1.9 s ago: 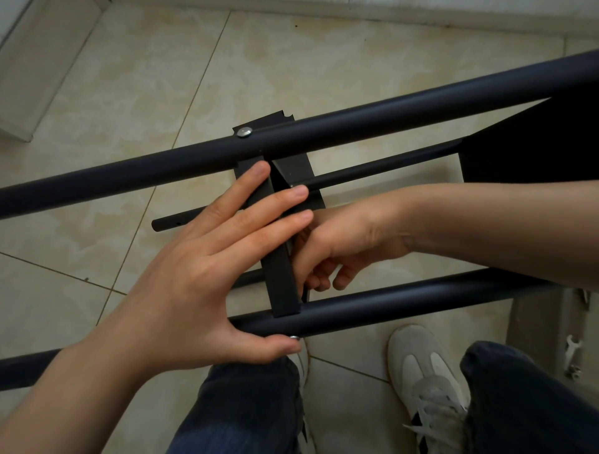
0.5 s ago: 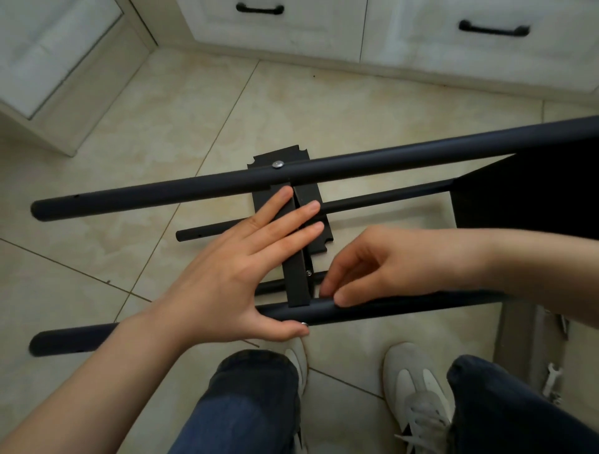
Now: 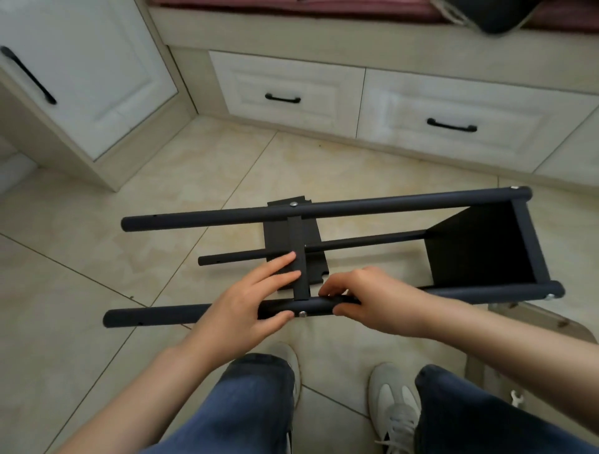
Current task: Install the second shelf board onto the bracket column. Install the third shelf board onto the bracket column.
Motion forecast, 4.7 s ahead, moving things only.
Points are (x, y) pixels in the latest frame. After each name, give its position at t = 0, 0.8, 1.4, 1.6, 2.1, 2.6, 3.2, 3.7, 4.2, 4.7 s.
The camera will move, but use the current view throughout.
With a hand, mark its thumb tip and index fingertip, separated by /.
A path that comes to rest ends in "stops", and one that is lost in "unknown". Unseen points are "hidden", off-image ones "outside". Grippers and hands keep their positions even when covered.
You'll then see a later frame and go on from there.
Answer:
black four-post shelf rack: (314, 257) (313, 249) (313, 245) (311, 235) (303, 194) (336, 180) (371, 190) (385, 193) (421, 199) (438, 207)
left hand: (294, 313)/(302, 269) (214, 288)/(221, 289) (212, 253)/(218, 251) (209, 216)/(218, 217) (217, 64)/(222, 68) outside outside (369, 241)/(462, 194) (412, 252)/(506, 206) (442, 266)/(526, 217)
right hand: (329, 307)/(316, 293) (337, 296)/(323, 282) (346, 263)/(324, 248) (351, 243)/(330, 224) (374, 191)/(359, 166) (439, 221)/(438, 197) (548, 177)/(556, 166) outside outside outside

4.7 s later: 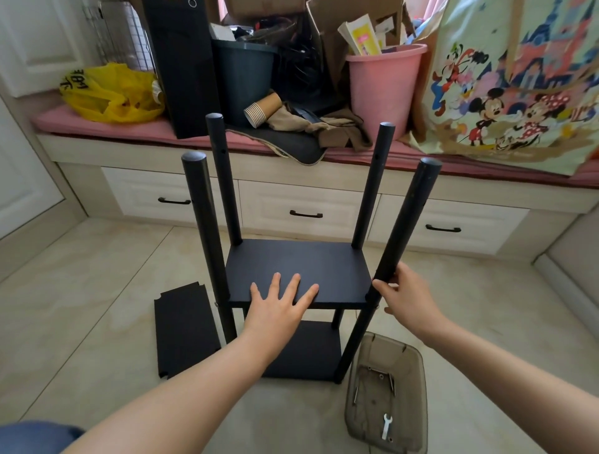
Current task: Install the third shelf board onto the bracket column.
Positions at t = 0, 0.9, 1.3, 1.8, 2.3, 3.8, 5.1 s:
black notched shelf board: (185, 330) (185, 330) (185, 330) (180, 327) (171, 335) (152, 317) (309, 232)
left hand: (280, 320)/(314, 277) (166, 397)/(177, 379) (161, 388)/(161, 377) (168, 376)/(165, 358) (147, 359)/(135, 368) outside/(27, 328) (157, 230)/(170, 240)
right hand: (374, 281)/(377, 269) (256, 366)/(261, 374) (201, 379)/(207, 380) (204, 362)/(219, 349) (192, 363)/(209, 356) (230, 306)/(235, 280) (429, 227)/(419, 220)

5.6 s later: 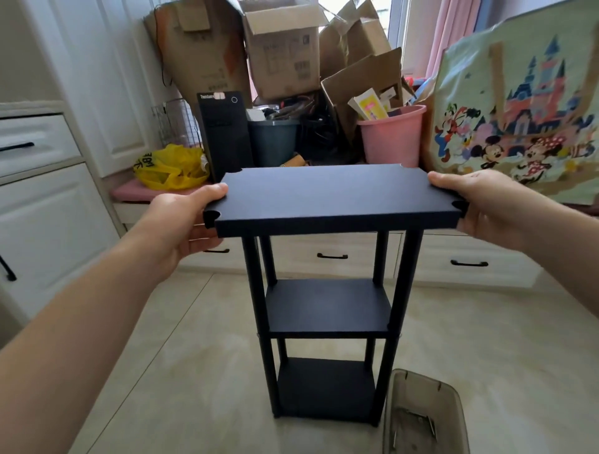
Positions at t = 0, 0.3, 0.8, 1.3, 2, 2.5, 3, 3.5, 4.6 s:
black notched shelf board: (332, 197) (327, 173) (329, 187) (329, 198) (328, 199) (328, 205) (327, 209) (327, 208) (327, 198)
left hand: (225, 183)/(220, 196) (236, 159)/(229, 174) (249, 175)/(246, 192) (252, 190)/(253, 201) (253, 194)/(253, 203) (254, 197)/(255, 207) (256, 200)/(257, 212) (257, 198)/(255, 213) (254, 193)/(253, 205)
right hand: (424, 176)/(421, 187) (405, 156)/(411, 166) (396, 180)/(400, 188) (396, 184)/(398, 195) (396, 181)/(399, 195) (395, 191)/(397, 207) (395, 196)/(394, 214) (395, 196)/(395, 208) (394, 184)/(393, 197)

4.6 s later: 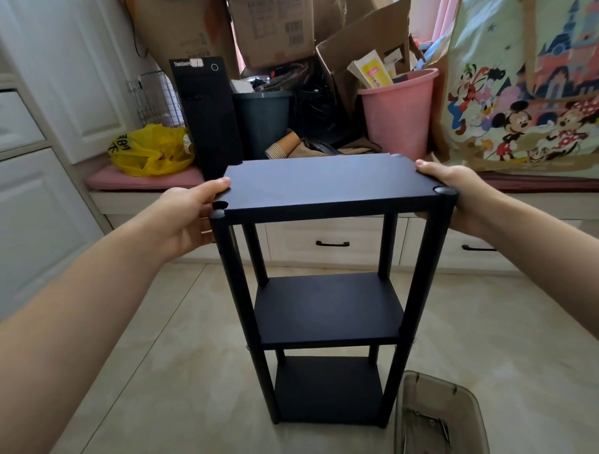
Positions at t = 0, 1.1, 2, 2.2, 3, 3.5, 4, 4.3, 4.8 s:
black four-post shelf rack: (328, 310) (328, 310) (328, 310) (324, 307) (300, 323) (305, 318) (304, 324) stops
black notched shelf board: (326, 183) (326, 200) (326, 214) (319, 215) (286, 223) (294, 215) (292, 216) stops
left hand: (231, 180)/(232, 194) (235, 195)/(240, 214) (239, 215)/(247, 223) (222, 220)/(229, 225) (331, 263)/(346, 279) (330, 254)/(340, 266) (337, 259)/(355, 260) stops
right hand: (411, 162)/(409, 180) (409, 178)/(407, 197) (406, 195)/(398, 208) (406, 202)/(400, 210) (362, 232)/(364, 258) (365, 224)/(369, 248) (366, 223)/(367, 248) (367, 223)/(372, 252) (407, 327)/(401, 342)

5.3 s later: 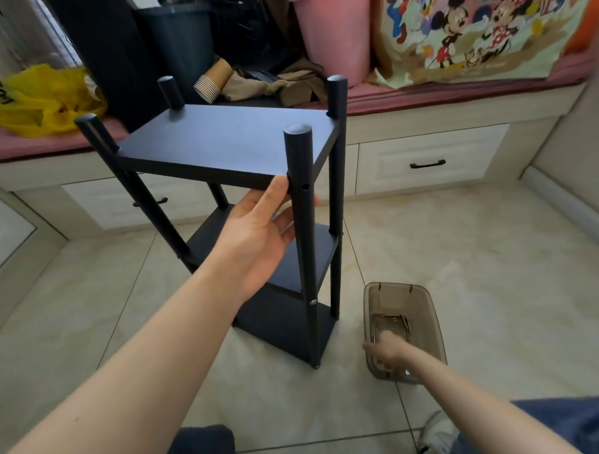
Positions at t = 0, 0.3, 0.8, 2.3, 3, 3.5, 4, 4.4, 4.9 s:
translucent gray plastic bin: (404, 330) (393, 350) (366, 372) stops
right hand: (365, 343)/(378, 352) (357, 389)/(366, 390) (361, 393)/(355, 391) (344, 343)/(341, 337) (332, 217)/(328, 212) (327, 222)/(334, 214) (320, 223)/(327, 215) (319, 220)/(326, 214) (313, 215)/(320, 210)

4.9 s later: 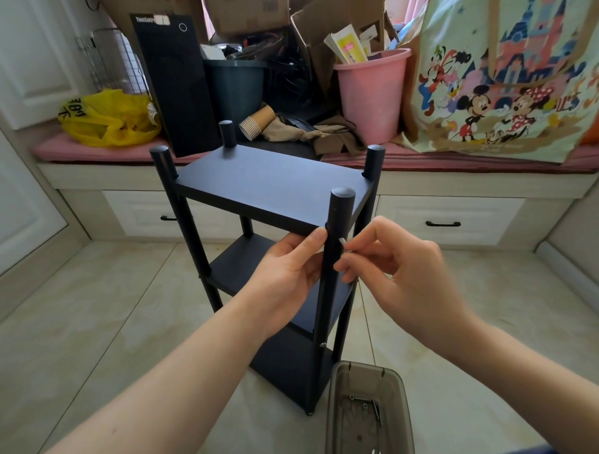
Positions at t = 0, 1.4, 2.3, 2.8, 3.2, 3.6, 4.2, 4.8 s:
silver bolt: (343, 243) (335, 243) (342, 233) (345, 233) stops
left hand: (324, 226)/(342, 225) (324, 223)/(344, 222) (324, 220)/(340, 211) (330, 223)/(344, 215) (328, 227)/(336, 218) (325, 224)/(333, 209) (329, 221)/(337, 215) (348, 229)/(338, 196)
right hand: (343, 258)/(352, 255) (336, 243)/(344, 247) (342, 232)/(348, 238) (345, 229)/(357, 219) (344, 233)/(342, 205) (344, 234)/(341, 206) (345, 232)/(345, 206) (349, 231)/(344, 208)

